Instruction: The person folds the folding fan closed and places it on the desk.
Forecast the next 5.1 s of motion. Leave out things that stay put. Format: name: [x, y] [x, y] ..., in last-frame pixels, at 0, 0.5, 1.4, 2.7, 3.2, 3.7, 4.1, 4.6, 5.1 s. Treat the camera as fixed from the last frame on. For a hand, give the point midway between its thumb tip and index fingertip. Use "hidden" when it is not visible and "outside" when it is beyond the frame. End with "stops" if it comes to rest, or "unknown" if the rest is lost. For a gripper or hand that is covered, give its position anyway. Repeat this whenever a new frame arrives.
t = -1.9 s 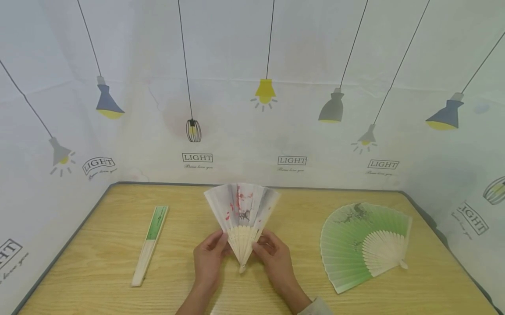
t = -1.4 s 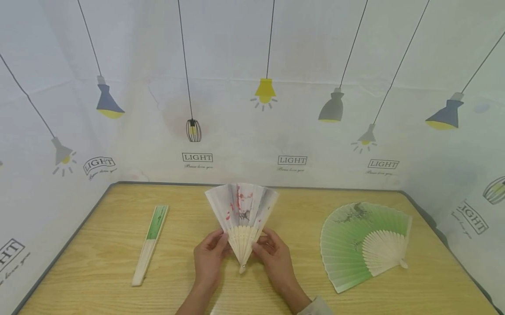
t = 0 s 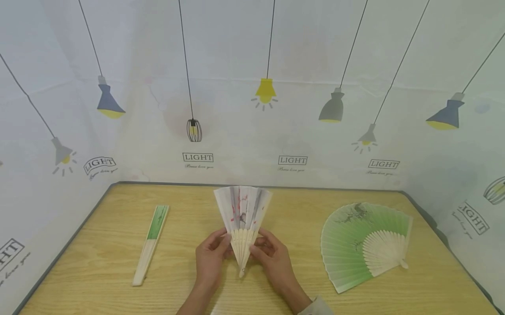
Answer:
white folding fan with red blossoms: [242, 226] [242, 228] [242, 229] [243, 232] stops

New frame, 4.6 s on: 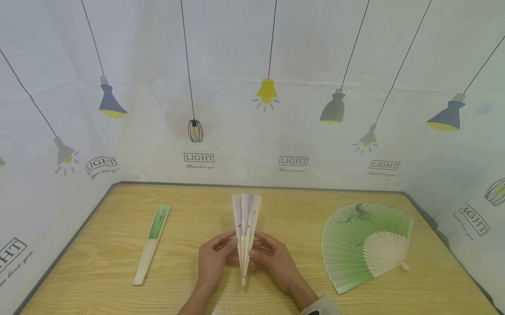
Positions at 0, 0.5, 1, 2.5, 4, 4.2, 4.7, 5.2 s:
white folding fan with red blossoms: [245, 234] [245, 236] [246, 236] [244, 240] [244, 241] [243, 241] [222, 242] [194, 247]
left hand: [239, 231] [241, 233] [242, 234] [243, 237] [243, 237] [242, 237] [223, 235] [197, 239]
right hand: [250, 238] [249, 239] [251, 236] [250, 236] [249, 239] [249, 237] [230, 237] [206, 241]

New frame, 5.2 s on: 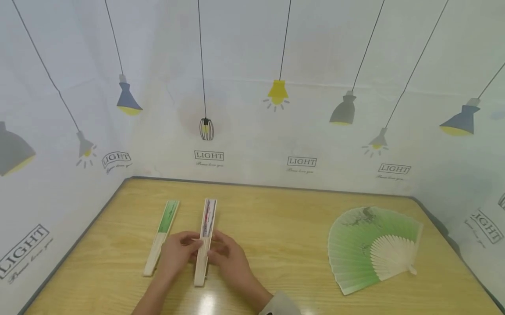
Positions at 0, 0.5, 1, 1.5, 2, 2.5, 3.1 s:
white folding fan with red blossoms: [205, 240] [195, 240] [191, 236] stops
left hand: [206, 235] [194, 235] [189, 232] [186, 228] [186, 227] [211, 217] [255, 223]
right hand: [214, 236] [202, 235] [199, 233] [198, 234] [198, 233] [240, 221] [306, 213]

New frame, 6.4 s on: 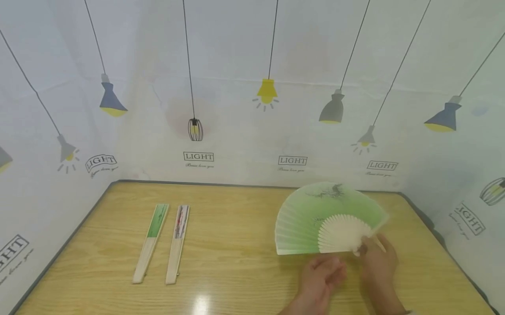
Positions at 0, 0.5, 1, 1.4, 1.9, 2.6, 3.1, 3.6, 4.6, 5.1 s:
green folding fan with branch print: [331, 219] [305, 212] [281, 204] [267, 201] [264, 202] [265, 204] [266, 205] stops
left hand: [332, 252] [293, 232] [266, 225] [252, 223] [251, 224] [253, 224] stops
right hand: [368, 232] [336, 230] [295, 227] [294, 225] [288, 226] [289, 226] [288, 225] [287, 225] [284, 226] [283, 226]

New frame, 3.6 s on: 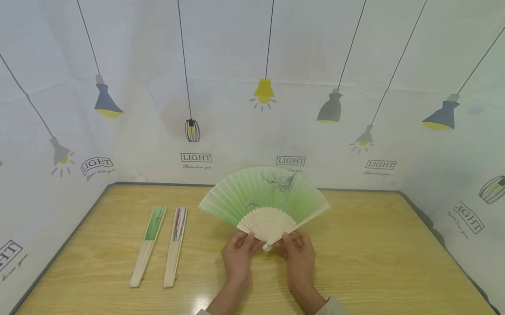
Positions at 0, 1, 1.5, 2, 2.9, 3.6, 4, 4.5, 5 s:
right hand: [286, 226] [283, 227] [282, 227] [281, 226] [278, 226] stops

